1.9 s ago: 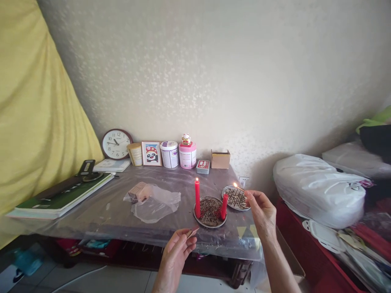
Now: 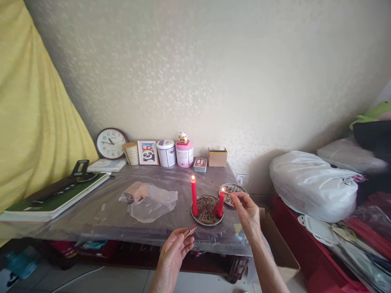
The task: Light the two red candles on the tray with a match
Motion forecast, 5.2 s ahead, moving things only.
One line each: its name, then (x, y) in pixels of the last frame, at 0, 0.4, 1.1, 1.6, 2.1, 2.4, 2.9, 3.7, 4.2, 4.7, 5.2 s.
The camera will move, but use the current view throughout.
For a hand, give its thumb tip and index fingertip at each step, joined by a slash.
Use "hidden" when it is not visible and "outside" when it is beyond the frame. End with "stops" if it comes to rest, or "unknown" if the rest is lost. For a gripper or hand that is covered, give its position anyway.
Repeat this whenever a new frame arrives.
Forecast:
wooden match: (227, 193) (228, 193) (227, 193) (227, 194) (227, 193) (227, 193) (230, 193) (256, 192) (247, 198) (243, 202) (243, 203)
right hand: (232, 194)/(231, 196) (232, 195)/(231, 196) (231, 195)/(231, 196) (231, 195)/(231, 196) (231, 195)/(231, 196) (232, 195)/(231, 196) (236, 193)/(234, 198) (260, 197)/(262, 196) (253, 199)/(252, 201) (247, 204)/(246, 205) (247, 204)/(246, 205)

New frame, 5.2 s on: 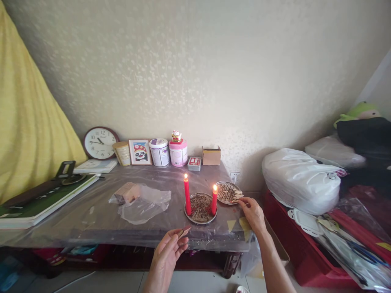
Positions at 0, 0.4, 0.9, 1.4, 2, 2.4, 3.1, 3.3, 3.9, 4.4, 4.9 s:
small brown matchbox: (184, 233) (184, 235) (192, 251) (194, 253) stops
left hand: (177, 233)/(182, 229) (177, 235)/(183, 231) (192, 257)/(193, 247) (193, 259)/(193, 250) (191, 258)/(194, 248) (192, 259)/(193, 249) stops
right hand: (239, 200)/(239, 201) (242, 197)/(239, 203) (197, 252)/(193, 250) (194, 260)/(195, 252) (194, 262)/(193, 252) (194, 263)/(193, 252) (194, 260)/(193, 255) stops

